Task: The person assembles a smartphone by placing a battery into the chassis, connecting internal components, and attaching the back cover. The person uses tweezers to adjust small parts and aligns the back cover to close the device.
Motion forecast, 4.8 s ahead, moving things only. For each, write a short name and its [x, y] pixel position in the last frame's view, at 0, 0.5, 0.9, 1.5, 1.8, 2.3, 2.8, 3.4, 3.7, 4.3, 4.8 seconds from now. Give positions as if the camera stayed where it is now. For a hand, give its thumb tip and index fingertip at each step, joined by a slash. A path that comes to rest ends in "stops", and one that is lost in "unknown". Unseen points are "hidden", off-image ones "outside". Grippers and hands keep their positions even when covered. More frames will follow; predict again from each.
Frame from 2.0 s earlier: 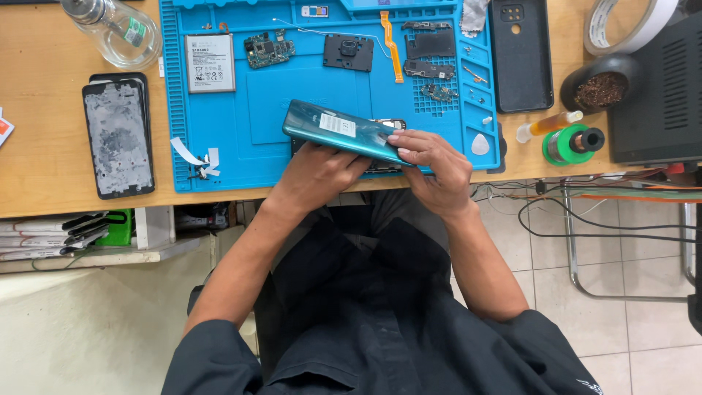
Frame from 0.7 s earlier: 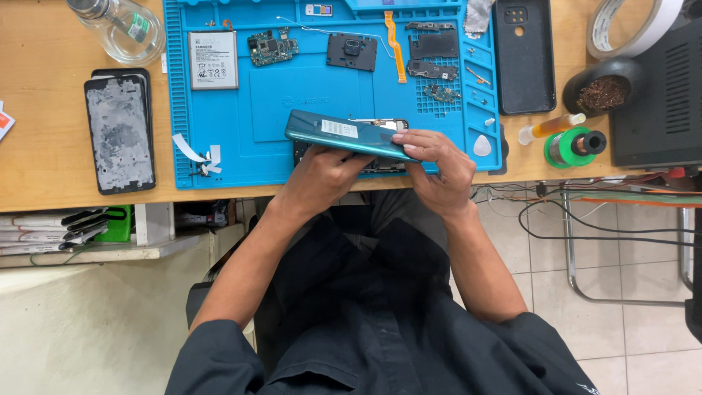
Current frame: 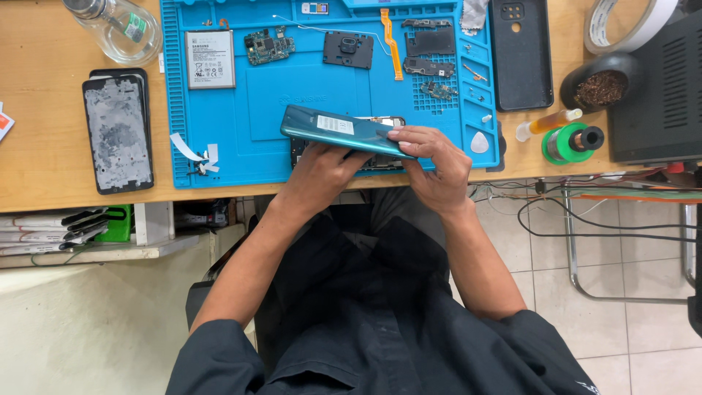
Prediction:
teal phone back cover: [348, 132] [349, 135] [351, 140] [341, 118] [340, 120] [361, 110] [355, 126] [357, 127] [347, 114] [343, 135] [344, 131]
left hand: [367, 150]/[384, 149] [372, 150]/[384, 153] [377, 171]/[374, 166] [343, 138]/[350, 162] [346, 140]/[353, 163] [365, 154]/[370, 145] [370, 147]/[374, 148] [371, 143]/[376, 135] [368, 138]/[373, 144] [362, 147]/[376, 150] [357, 154]/[372, 149]
right hand: [393, 145]/[398, 149] [395, 145]/[400, 147] [393, 162]/[399, 165] [356, 179]/[377, 145] [361, 176]/[375, 143] [404, 142]/[400, 124] [410, 118]/[386, 126] [423, 105]/[393, 134] [402, 118]/[386, 113] [389, 136]/[384, 129] [392, 131]/[385, 125]

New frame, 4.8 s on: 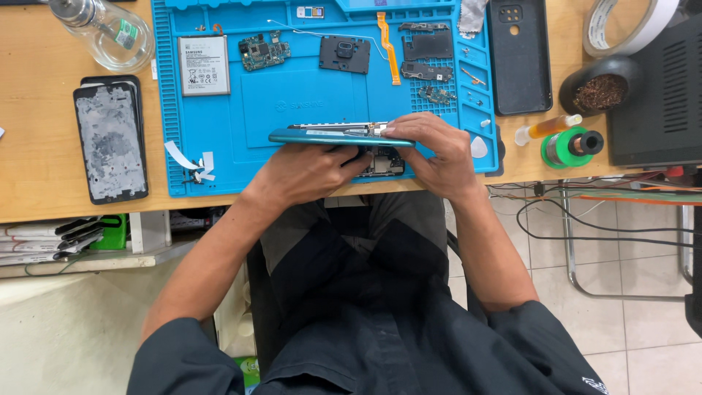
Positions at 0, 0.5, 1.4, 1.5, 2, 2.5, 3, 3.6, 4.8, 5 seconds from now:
teal phone back cover: [342, 137] [340, 140] [341, 150] [330, 161] [332, 150] [325, 154] [324, 155] [331, 153] stops
black plastic motherboard cover: [344, 54] [344, 54] [344, 54] [344, 54] [344, 54] [344, 52] [376, 47] [389, 147] stops
left hand: [355, 160]/[371, 154] [357, 177]/[371, 158] [353, 206]/[370, 188] [355, 219]/[364, 196] [345, 193]/[325, 122] [339, 189]/[323, 126] [340, 191]/[320, 127] [339, 190]/[329, 124] stops
right hand: [391, 137]/[385, 132] [389, 139]/[382, 133] [383, 148]/[381, 138] [380, 158]/[378, 147] [379, 158]/[369, 152] [371, 64]/[368, 48] [383, 47]/[386, 44] [395, 157]/[404, 132] [394, 167]/[391, 125] [394, 166]/[390, 128]

